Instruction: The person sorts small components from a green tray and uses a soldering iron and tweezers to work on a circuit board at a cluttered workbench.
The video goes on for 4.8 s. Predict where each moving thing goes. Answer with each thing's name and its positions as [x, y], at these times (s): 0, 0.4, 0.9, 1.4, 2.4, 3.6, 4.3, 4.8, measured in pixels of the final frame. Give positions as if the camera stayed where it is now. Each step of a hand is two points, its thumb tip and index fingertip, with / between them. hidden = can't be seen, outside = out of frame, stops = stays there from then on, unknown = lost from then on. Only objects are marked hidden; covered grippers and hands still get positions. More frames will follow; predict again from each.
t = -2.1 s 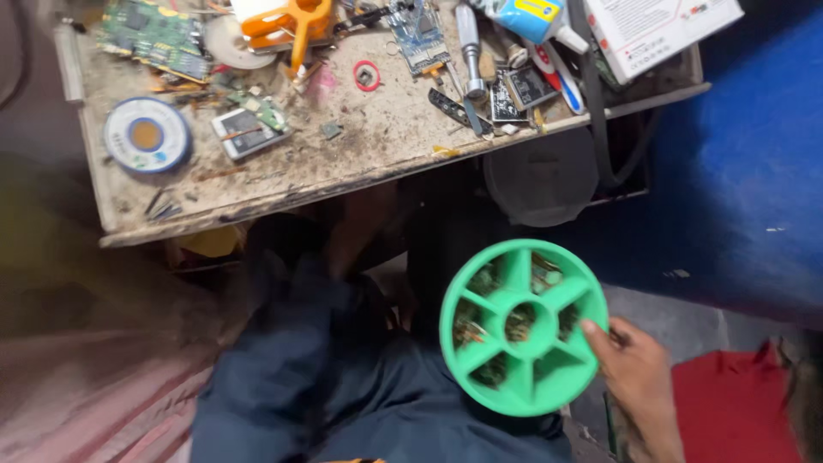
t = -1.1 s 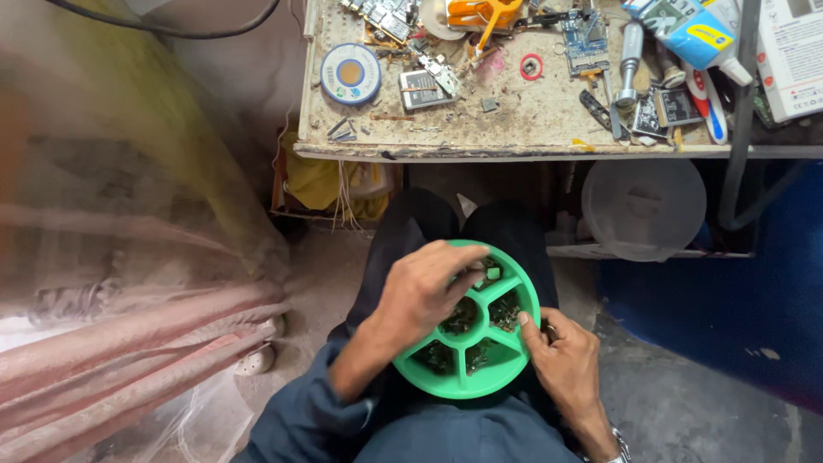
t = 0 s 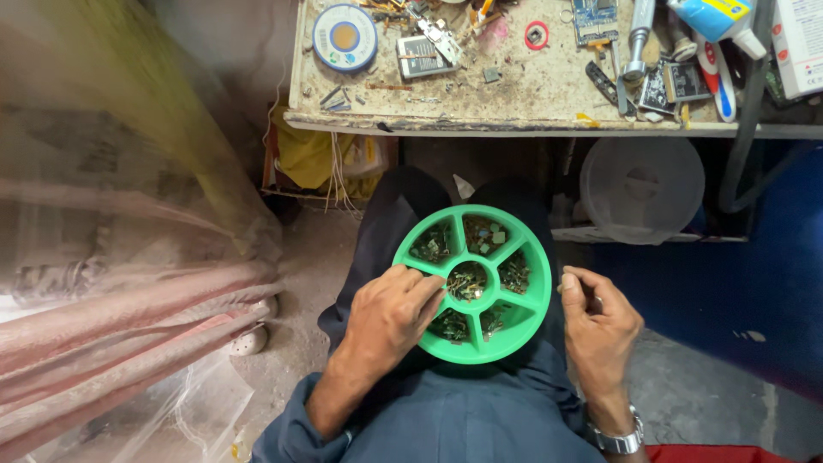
left hand: [442, 296]/[441, 282] [466, 293]/[452, 283] [470, 280]/[456, 279] [462, 276]/[448, 275] [465, 289]/[447, 287] [463, 282]/[447, 282] [466, 285]/[450, 283] [461, 273]/[448, 273]
right hand: [565, 276]/[570, 266] [555, 285]/[558, 274] [553, 288]/[556, 280] [553, 285]/[556, 280] [502, 328]/[501, 330] [541, 311]/[543, 298] [520, 317]/[527, 310] [496, 296]/[497, 276]

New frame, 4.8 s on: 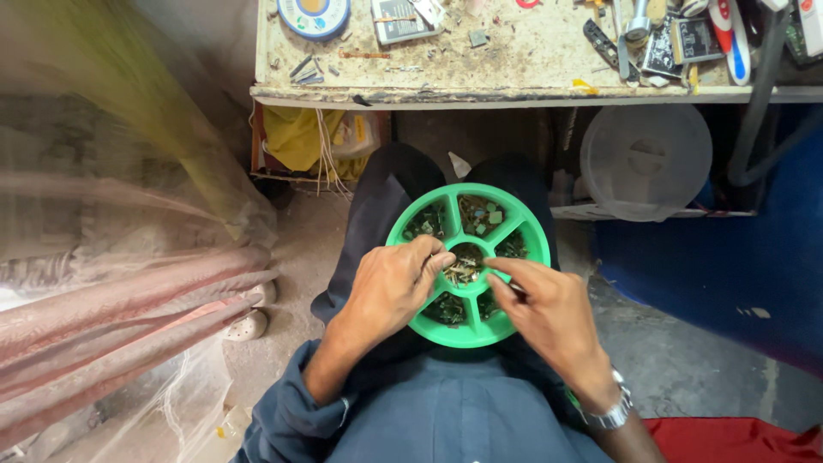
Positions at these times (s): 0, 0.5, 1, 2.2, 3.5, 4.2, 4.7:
thin silver strip component: [460, 266] [467, 274] [473, 277] [479, 262] [655, 170] [637, 214] [660, 188]
thin brownish strip component: hidden hidden [466, 263] [426, 259] [427, 269] [430, 264] [437, 272]
left hand: [452, 257]/[439, 257] [441, 237]/[452, 244] [465, 266]/[472, 264] [416, 254]/[417, 254] [407, 265]/[410, 265] [418, 264]/[420, 263] [416, 266]/[418, 266]
right hand: [489, 280]/[490, 259] [477, 281]/[469, 281] [479, 290]/[472, 299] [489, 269]/[482, 270] [657, 160]/[660, 153] [653, 216]/[662, 210] [652, 198]/[660, 191]

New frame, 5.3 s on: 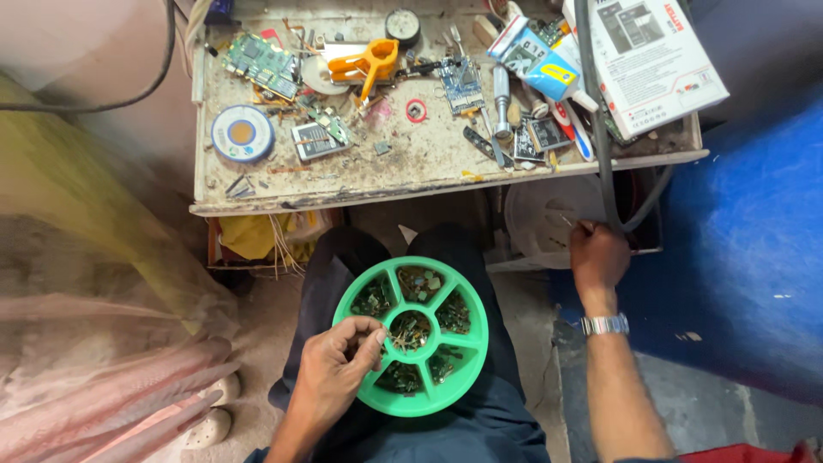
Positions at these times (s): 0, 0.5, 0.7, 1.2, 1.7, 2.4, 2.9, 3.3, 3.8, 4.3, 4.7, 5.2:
thin brownish strip component: [390, 337] [441, 336] [447, 342] [557, 250] [554, 252] [550, 244] stops
dark flex strip with orange tab: hidden hidden hidden hidden hidden hidden [410, 324] [424, 332] stops
left hand: [380, 335]/[383, 335] [431, 329]/[430, 329] [431, 337]/[429, 326] [377, 340]/[379, 327] [384, 341]/[382, 326] [412, 347]/[394, 349] [403, 327]/[401, 320] [411, 331]/[419, 334] [404, 334]/[413, 338] [408, 344]/[411, 346] [416, 351]/[418, 342] [410, 343]/[418, 345]
right hand: [575, 212]/[579, 210] [454, 356]/[449, 338] [463, 343]/[459, 340] [557, 264]/[555, 264] [551, 265]/[552, 258] [571, 236]/[568, 235] [549, 268]/[549, 264] [450, 338]/[442, 323] [445, 343]/[438, 333] [443, 343]/[444, 321] [447, 343]/[439, 337] [451, 340]/[439, 343]

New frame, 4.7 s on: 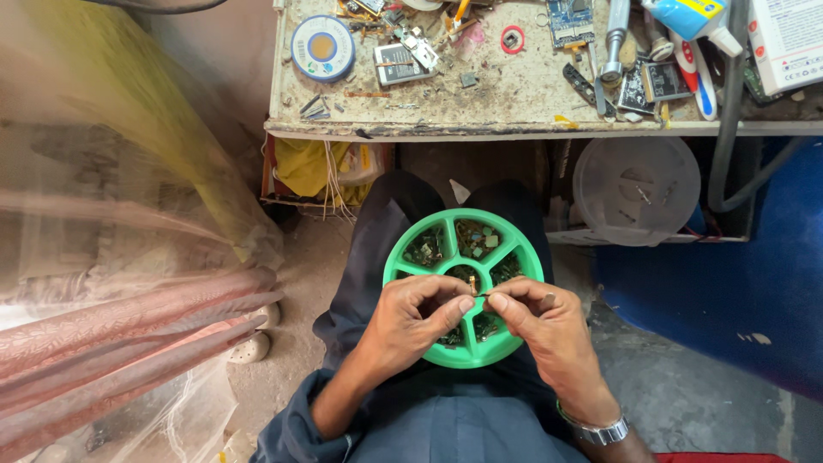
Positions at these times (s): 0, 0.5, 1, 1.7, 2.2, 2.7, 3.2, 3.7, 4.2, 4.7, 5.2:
dark flex strip with orange tab: [478, 293] [475, 294] [475, 292] [500, 282] [501, 281] [490, 286] [486, 292] stops
left hand: [467, 304]/[468, 296] [458, 296]/[466, 300] [458, 293]/[465, 300] [449, 288]/[451, 287] [453, 290]/[454, 287] [468, 302]/[465, 280] stops
right hand: [497, 302]/[488, 295] [501, 299]/[488, 301] [496, 303]/[494, 286] [519, 295]/[518, 280] [519, 295]/[516, 280] [510, 299]/[510, 283] [505, 304]/[502, 288] stops

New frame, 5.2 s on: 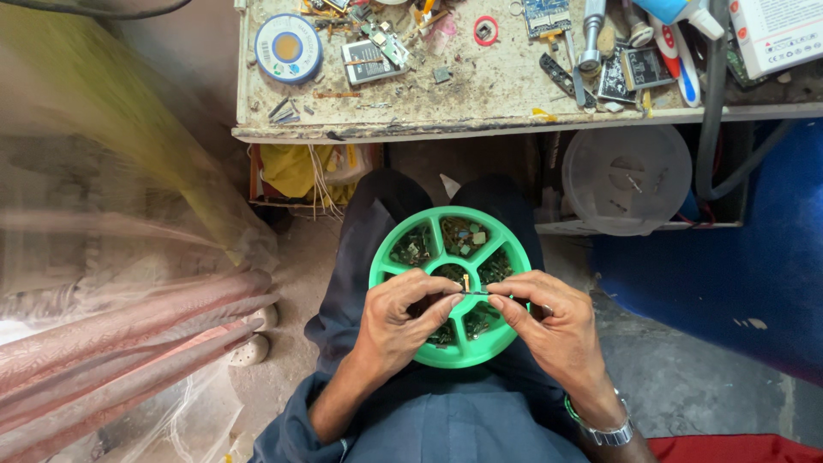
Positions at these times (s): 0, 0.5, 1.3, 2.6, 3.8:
dark flex strip with orange tab: [473, 292] [623, 207] [625, 182] stops
small gold flex component: hidden hidden hidden [453, 296] [634, 204]
left hand: [456, 300]/[456, 285] [444, 295]/[441, 281] [447, 290]/[433, 289] [439, 287]/[445, 291] [448, 298]/[444, 289]
right hand: [495, 301]/[492, 286] [621, 218]/[627, 211] [634, 197]/[642, 199] [463, 306]/[456, 298] [633, 189]/[634, 198]

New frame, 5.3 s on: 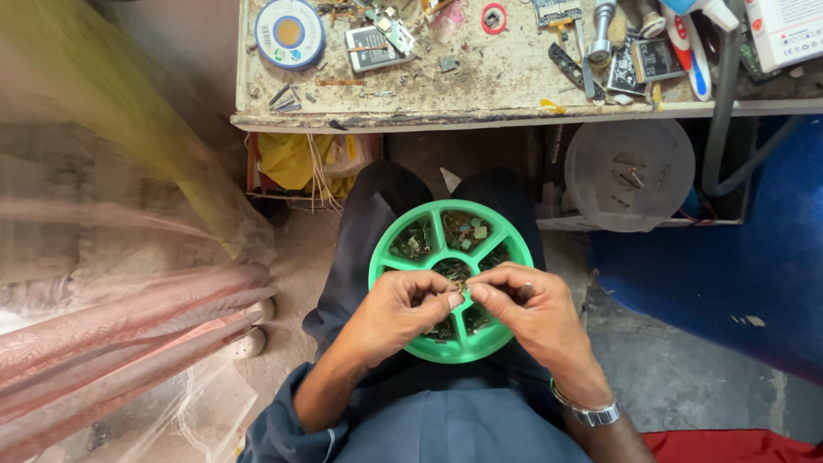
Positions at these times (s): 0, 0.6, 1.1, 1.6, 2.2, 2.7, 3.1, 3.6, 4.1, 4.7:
thin black flex strip: [462, 286] [462, 279] [460, 290] [466, 288] [465, 288] [468, 290] [468, 294] [464, 303] [577, 235] [642, 174]
left hand: [456, 298]/[458, 305] [438, 282]/[448, 278] [449, 286]/[446, 292] [444, 284]/[443, 290] [444, 288]/[442, 293] [438, 286]/[446, 287] [448, 293]/[453, 296] [456, 301]/[456, 302] [439, 286]/[447, 279] [438, 288]/[453, 271]
right hand: [478, 291]/[470, 285] [487, 291]/[482, 278] [478, 301]/[471, 288] [478, 296]/[478, 281] [482, 297]/[478, 283] [484, 299]/[482, 285] [485, 301]/[484, 288] [475, 308]/[474, 305] [592, 240]/[582, 236] [650, 163]/[651, 155]

